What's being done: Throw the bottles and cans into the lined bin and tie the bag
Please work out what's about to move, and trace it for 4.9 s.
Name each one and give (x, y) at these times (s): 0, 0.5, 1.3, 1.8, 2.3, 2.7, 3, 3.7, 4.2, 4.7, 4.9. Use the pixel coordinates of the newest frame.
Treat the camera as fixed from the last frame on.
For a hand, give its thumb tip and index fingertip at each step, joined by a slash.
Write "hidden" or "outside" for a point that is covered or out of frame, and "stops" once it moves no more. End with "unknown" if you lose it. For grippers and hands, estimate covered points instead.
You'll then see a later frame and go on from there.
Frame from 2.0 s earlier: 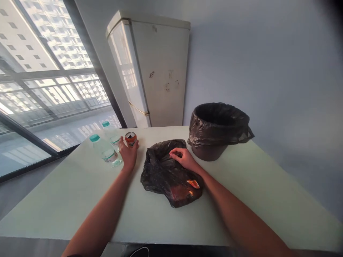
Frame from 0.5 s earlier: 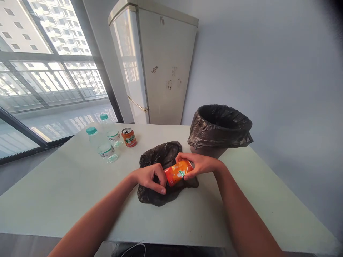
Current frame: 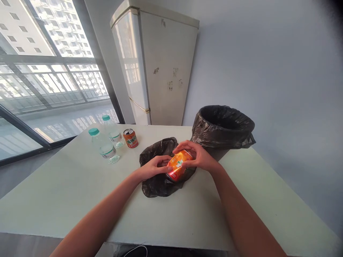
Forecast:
dented orange soda can: (180, 165) (169, 151) (168, 152) stops
left hand: (174, 168)/(177, 164) (168, 158)/(170, 150) (169, 162)/(169, 155) stops
right hand: (181, 165)/(178, 148) (173, 156)/(169, 151) (171, 162)/(168, 155) (170, 162)/(167, 154) (172, 160)/(168, 158) stops

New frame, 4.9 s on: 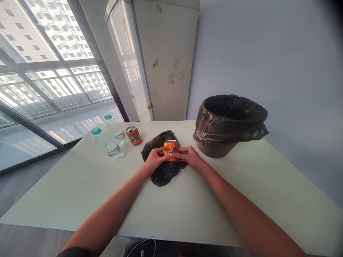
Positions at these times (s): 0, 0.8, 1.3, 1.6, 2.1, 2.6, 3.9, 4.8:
left hand: (173, 155)/(174, 151) (173, 153)/(174, 151) (173, 154)/(170, 141) (173, 156)/(172, 143) (173, 159)/(172, 145) (171, 152)/(163, 143) (172, 156)/(164, 143) (168, 153)/(161, 139)
right hand: (174, 155)/(171, 154) (175, 154)/(171, 150) (175, 153)/(172, 147) (175, 154)/(171, 149) (175, 157)/(171, 149) (174, 151)/(173, 144) (173, 156)/(171, 155) (170, 156)/(172, 144)

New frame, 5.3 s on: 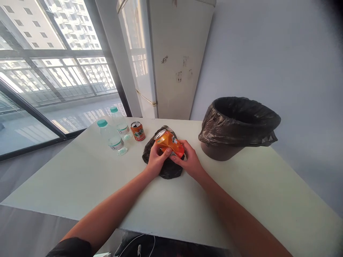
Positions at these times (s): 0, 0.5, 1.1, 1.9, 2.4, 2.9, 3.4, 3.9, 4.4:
dented orange soda can: (170, 143) (169, 143) (173, 142) (173, 150) stops
left hand: (168, 148)/(167, 139) (171, 145)/(168, 140) (171, 146)/(173, 138) (173, 159)/(176, 148) (174, 160)/(176, 148) (174, 160)/(176, 148) (175, 157)/(177, 147) (176, 156)/(177, 147) (174, 152)/(178, 148)
right hand: (171, 157)/(175, 144) (175, 150)/(176, 142) (178, 150)/(184, 150) (177, 157)/(176, 146) (176, 159)/(175, 146) (175, 159)/(175, 146) (176, 158)/(175, 147) (176, 158)/(175, 147) (176, 154)/(175, 147)

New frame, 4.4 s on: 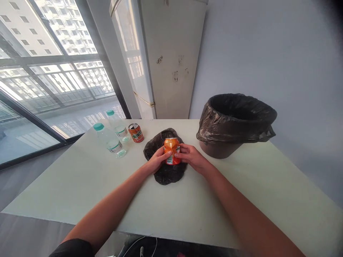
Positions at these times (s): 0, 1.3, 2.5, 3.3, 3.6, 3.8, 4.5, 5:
left hand: (172, 152)/(176, 147) (172, 149)/(173, 140) (174, 152)/(172, 145) (174, 151)/(170, 142) (177, 154)/(171, 145) (174, 151)/(172, 144) (176, 154)/(174, 148) (177, 155)/(174, 149)
right hand: (174, 154)/(173, 147) (176, 150)/(172, 144) (175, 150)/(171, 149) (174, 152)/(172, 142) (177, 149)/(175, 139) (179, 146)/(175, 138) (178, 154)/(174, 142) (176, 155)/(173, 144)

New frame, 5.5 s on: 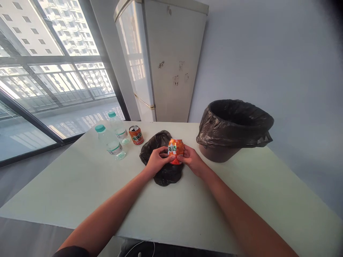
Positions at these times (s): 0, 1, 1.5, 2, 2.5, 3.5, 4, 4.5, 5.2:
dented orange soda can: (176, 151) (176, 155) (176, 156) (175, 155) (177, 153) (174, 159) stops
right hand: (176, 157)/(174, 146) (176, 157)/(174, 148) (175, 155)/(173, 149) (173, 155)/(172, 148) (181, 145)/(176, 144) (176, 156)/(177, 149) (174, 155)/(173, 147) (175, 152)/(174, 147) (174, 157)/(173, 147)

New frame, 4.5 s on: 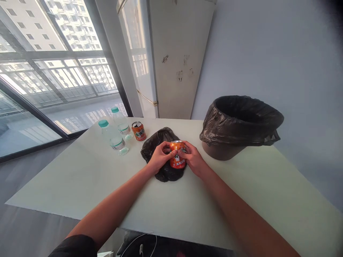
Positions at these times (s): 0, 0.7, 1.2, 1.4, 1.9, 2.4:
dented orange soda can: (178, 155) (178, 154) (179, 153) (181, 149) (179, 149) (181, 147)
right hand: (177, 149)/(177, 144) (176, 153)/(175, 143) (180, 150)/(182, 140) (182, 148)/(185, 139) (178, 153)/(180, 137) (182, 147)/(180, 135)

